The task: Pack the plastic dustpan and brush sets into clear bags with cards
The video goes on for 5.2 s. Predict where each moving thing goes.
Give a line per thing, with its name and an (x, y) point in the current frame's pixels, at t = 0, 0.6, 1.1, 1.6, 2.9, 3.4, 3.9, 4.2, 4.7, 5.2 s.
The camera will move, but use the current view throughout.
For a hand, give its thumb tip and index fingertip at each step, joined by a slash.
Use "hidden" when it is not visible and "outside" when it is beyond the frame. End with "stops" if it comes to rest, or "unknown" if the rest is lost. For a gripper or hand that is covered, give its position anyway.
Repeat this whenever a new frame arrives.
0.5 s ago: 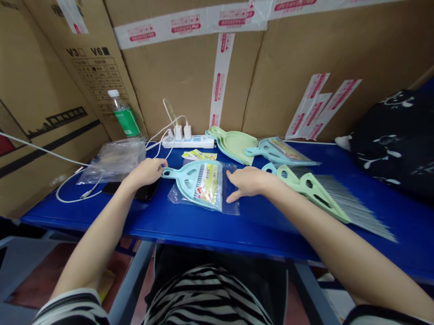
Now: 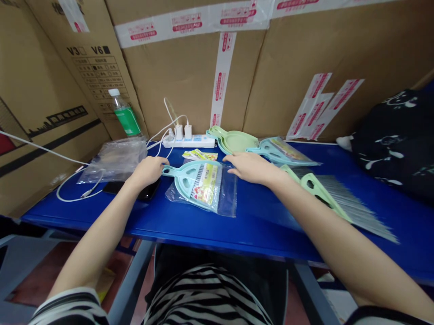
bagged blue dustpan and brush set: (199, 184) (202, 181) (205, 186) (207, 185) (211, 182) stops
left hand: (160, 166)/(167, 170) (200, 203)/(207, 191) (187, 210)/(200, 217) (183, 203)/(192, 198) (200, 204)/(202, 199) (195, 202)/(193, 206) (190, 207)/(189, 209) (179, 206)/(192, 206) (182, 216)/(192, 209) (189, 204)/(190, 208)
right hand: (228, 172)/(222, 166) (220, 172)/(219, 179) (231, 192)/(222, 193) (237, 202)/(222, 200) (230, 200)/(221, 206) (238, 205)/(218, 204) (247, 208)/(229, 207) (260, 210)/(233, 210) (241, 213)/(237, 212) (241, 202)/(238, 210)

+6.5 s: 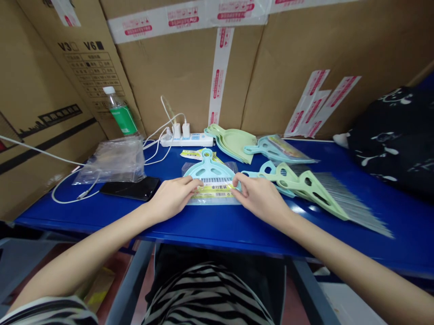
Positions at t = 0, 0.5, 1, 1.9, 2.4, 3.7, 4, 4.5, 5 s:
left hand: (192, 190)/(199, 188) (190, 192)/(208, 193) (189, 192)/(204, 191) (183, 192)/(187, 194) (197, 198)/(205, 198) (177, 191)/(178, 193) (180, 197)/(180, 197) (168, 194)/(169, 197) (125, 184)/(128, 187)
right hand: (234, 189)/(235, 187) (231, 184)/(223, 186) (232, 190)/(219, 191) (246, 190)/(231, 191) (222, 195)/(211, 192) (235, 192)/(226, 175) (231, 187)/(230, 169) (224, 185)/(218, 173) (220, 189)/(216, 181)

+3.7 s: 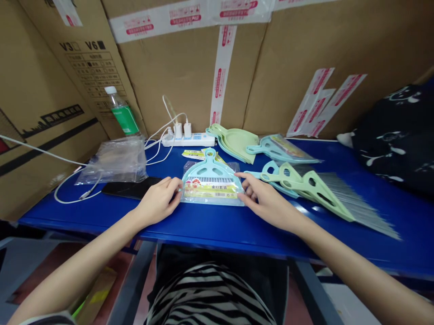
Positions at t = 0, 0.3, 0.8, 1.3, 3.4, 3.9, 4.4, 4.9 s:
bagged blue dustpan and brush set: (212, 181) (213, 182) (209, 183) (193, 191) (202, 193) (204, 191) (216, 183) (227, 184)
left hand: (179, 192)/(180, 193) (182, 197)/(182, 198) (170, 194)/(171, 198) (127, 184)/(131, 187) (126, 177)/(112, 178) (148, 185)/(132, 178) (155, 178)/(143, 178) (180, 176)/(180, 168)
right hand: (238, 192)/(229, 175) (235, 188)/(233, 170) (226, 186)/(221, 173) (223, 189)/(218, 182) (223, 193)/(219, 188) (224, 193)/(220, 187) (231, 183)/(228, 182) (242, 168)/(233, 166)

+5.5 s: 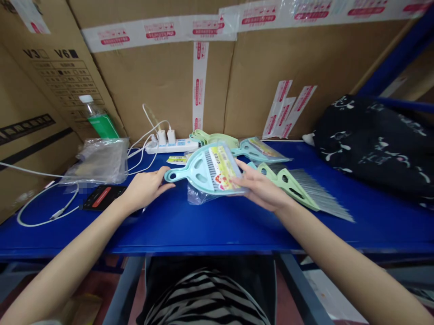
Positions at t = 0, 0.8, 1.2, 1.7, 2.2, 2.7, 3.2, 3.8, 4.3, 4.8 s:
bagged blue dustpan and brush set: (211, 171) (262, 145) (259, 147) stops
green dustpan: (220, 139) (220, 139) (220, 139) (220, 139) (217, 146) (217, 147) (207, 153) (196, 163) (191, 172) (199, 189)
left hand: (172, 184)/(167, 173) (171, 185)/(175, 175) (172, 186)/(177, 179) (172, 188)/(183, 189) (188, 196)/(193, 197) (190, 192)/(199, 186) (186, 182)/(196, 168) (188, 181)/(186, 184) (189, 191)/(183, 194) (198, 211)/(196, 211)
right hand: (227, 178)/(222, 156) (274, 142)/(271, 142) (252, 153)/(249, 150) (236, 163)/(229, 157) (224, 160)/(221, 164) (224, 159)/(221, 161) (211, 171)/(210, 173) (198, 189)/(201, 188) (220, 167)/(213, 168) (221, 169)/(216, 167)

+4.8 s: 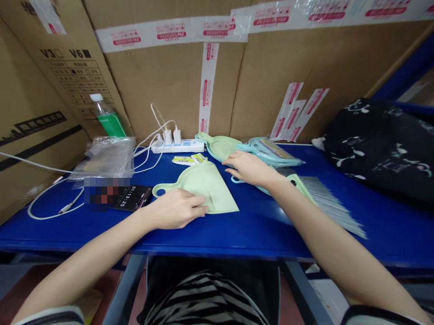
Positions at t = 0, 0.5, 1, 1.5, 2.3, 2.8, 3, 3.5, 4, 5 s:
green dustpan: (205, 190) (211, 197) (217, 199) (221, 215) (221, 215) (223, 215) (226, 215) (226, 220) (212, 206) (212, 206)
green brush with grey bristles: (309, 196) (297, 193) (270, 187) (223, 187) (221, 205) (224, 207) (228, 206) (227, 210) (210, 202) (212, 201)
left hand: (203, 211)/(201, 211) (208, 222)/(207, 221) (213, 222)/(215, 218) (188, 179)/(185, 185) (188, 182)/(187, 195) (197, 197)/(200, 191) (202, 199)/(203, 189) (196, 197)/(202, 191) (178, 186)/(192, 179) (193, 189)/(197, 192)
right hand: (226, 170)/(222, 168) (261, 192)/(267, 182) (228, 172)/(223, 168) (184, 196)/(182, 193) (192, 206)/(180, 193) (195, 211)/(183, 186) (198, 214)/(187, 187) (197, 216)/(188, 188) (207, 215)/(191, 189) (218, 183)/(209, 169)

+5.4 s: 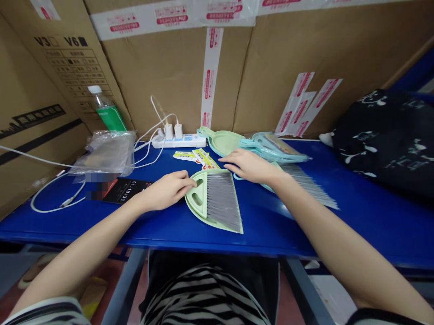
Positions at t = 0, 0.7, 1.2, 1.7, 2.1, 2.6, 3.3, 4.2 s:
yellow printed card: (205, 160) (204, 162) (202, 161) (198, 159) (209, 161) (221, 181) (222, 186) (223, 195)
right hand: (223, 166)/(215, 164) (207, 169)/(203, 168) (207, 165)/(202, 167) (207, 165)/(200, 163) (228, 165)/(215, 161) (226, 190)/(227, 189) (223, 195)/(221, 194) (221, 217)/(216, 185)

